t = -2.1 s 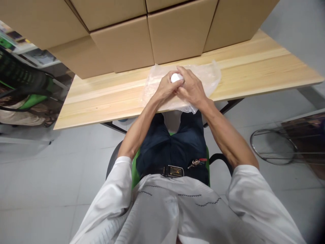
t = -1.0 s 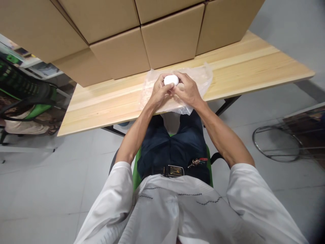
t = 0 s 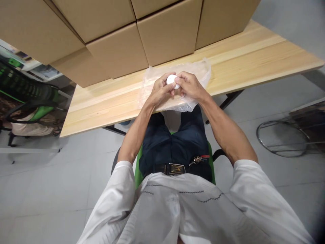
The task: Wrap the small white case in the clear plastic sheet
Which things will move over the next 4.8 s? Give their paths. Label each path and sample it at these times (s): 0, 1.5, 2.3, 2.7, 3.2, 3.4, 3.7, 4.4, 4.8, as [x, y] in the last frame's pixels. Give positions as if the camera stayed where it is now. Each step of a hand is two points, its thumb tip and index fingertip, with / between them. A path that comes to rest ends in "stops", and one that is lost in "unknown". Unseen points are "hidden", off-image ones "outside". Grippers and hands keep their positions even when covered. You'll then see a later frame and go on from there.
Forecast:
left hand: [178, 82]/[176, 75] [179, 82]/[178, 74] [173, 81]/[175, 75] [173, 82]/[171, 78] [175, 90]/[172, 81] [175, 89]/[173, 80] [175, 90]/[175, 80] [177, 90]/[176, 83] [178, 88]/[173, 80]
right hand: [174, 77]/[172, 80] [181, 72]/[175, 78] [177, 78]/[171, 77] [172, 85]/[167, 84] [174, 86]/[170, 88] [177, 85]/[172, 89] [175, 85]/[170, 88] [171, 89]/[166, 81] [172, 88]/[165, 82]

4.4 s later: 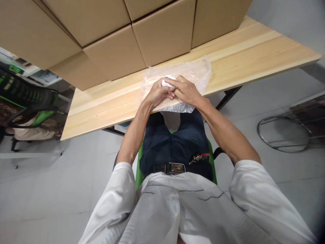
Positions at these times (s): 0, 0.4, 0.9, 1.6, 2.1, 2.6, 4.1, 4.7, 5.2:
left hand: [175, 89]/[173, 82] [175, 88]/[170, 80] [174, 88]/[171, 82] [175, 88]/[172, 80] [178, 86]/[176, 80] [179, 82]/[176, 80] [179, 83]/[174, 77] [166, 68]/[173, 81] [175, 83]/[173, 76]
right hand: [169, 89]/[163, 81] [169, 87]/[163, 82] [167, 90]/[161, 84] [174, 79]/[172, 81] [178, 75]/[172, 76] [172, 81]/[172, 79] [172, 84]/[170, 79] [168, 89]/[166, 79] [169, 85]/[168, 77]

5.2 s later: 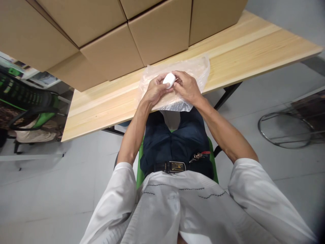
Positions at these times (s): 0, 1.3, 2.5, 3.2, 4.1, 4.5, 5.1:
small white earbud case: [169, 80] [175, 82] [190, 87] [180, 79] [173, 92] [172, 85] [176, 89]
clear plastic sheet: [175, 83] [178, 82] [173, 82] [170, 86] [176, 80] [176, 79] [182, 78]
left hand: [173, 81]/[171, 74] [159, 78]/[158, 75] [156, 78]/[155, 72] [167, 114]/[177, 112] [138, 89]/[140, 84] [150, 101]/[155, 97] [145, 97]/[150, 93]
right hand: [167, 83]/[167, 75] [169, 90]/[168, 75] [186, 91]/[186, 86] [178, 84]/[180, 76] [169, 95]/[173, 91] [171, 91]/[169, 84] [173, 93]/[176, 86]

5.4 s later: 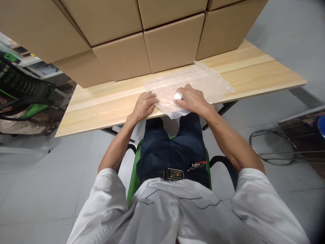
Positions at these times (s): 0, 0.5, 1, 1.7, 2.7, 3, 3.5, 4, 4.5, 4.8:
small white earbud case: [178, 96] [170, 98] [169, 96] [164, 97] [166, 101] [165, 101] [169, 103] stops
left hand: [153, 104]/[158, 101] [151, 100]/[156, 98] [152, 103]/[157, 103] [156, 107]/[160, 105] [157, 111]/[159, 112] [155, 105]/[160, 104] [169, 98]/[169, 100] stops
right hand: [176, 101]/[176, 94] [171, 104]/[161, 94] [170, 101]/[165, 92] [165, 94]/[164, 96] [165, 100]/[161, 99] [166, 100]/[165, 102] [166, 99]/[164, 96] [171, 100]/[169, 91] [175, 98]/[173, 94] [179, 101]/[174, 96]

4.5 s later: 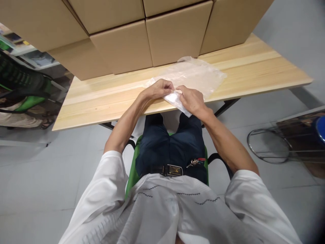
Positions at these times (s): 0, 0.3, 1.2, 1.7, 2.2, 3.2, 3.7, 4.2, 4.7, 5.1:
small white earbud case: [173, 98] [172, 99] [165, 102] [166, 102] [170, 103] [171, 103] [170, 101] [170, 96] stops
clear plastic sheet: [186, 81] [186, 82] [163, 84] [166, 84] [166, 85] [166, 84] stops
left hand: [171, 94]/[171, 94] [171, 94]/[171, 94] [158, 104]/[158, 103] [148, 99]/[151, 98] [166, 109]/[167, 99] [170, 110]/[169, 101] [170, 104]/[168, 103] [165, 96]/[156, 104] [156, 95]/[154, 98] [145, 94]/[144, 95]
right hand: [176, 94]/[174, 89] [181, 97]/[175, 91] [171, 106]/[166, 104] [168, 107]/[163, 100] [169, 107]/[165, 101] [176, 109]/[169, 100] [178, 103]/[172, 102] [181, 95]/[176, 95] [177, 96]/[178, 90] [180, 93]/[181, 92]

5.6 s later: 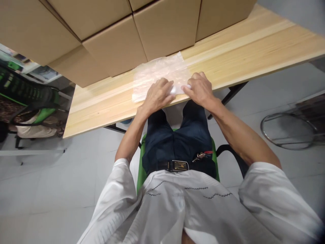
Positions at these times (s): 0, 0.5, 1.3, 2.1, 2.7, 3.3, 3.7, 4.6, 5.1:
small white earbud case: [172, 89] [171, 91] [171, 95] [166, 96] stops
clear plastic sheet: [161, 77] [160, 81] [160, 83] [159, 84] stops
left hand: [177, 97]/[172, 86] [178, 99]/[173, 91] [172, 96]/[170, 89] [162, 99]/[160, 97] [160, 104]/[154, 93] [146, 108]/[142, 102] [149, 114]/[136, 96] [166, 106]/[160, 94] [163, 108]/[158, 97]
right hand: [178, 86]/[185, 90] [182, 83]/[182, 86] [167, 101]/[166, 88] [168, 106]/[167, 89] [167, 108]/[164, 90] [166, 108]/[163, 91] [167, 109]/[163, 90] [169, 108]/[167, 88] [176, 105]/[174, 89]

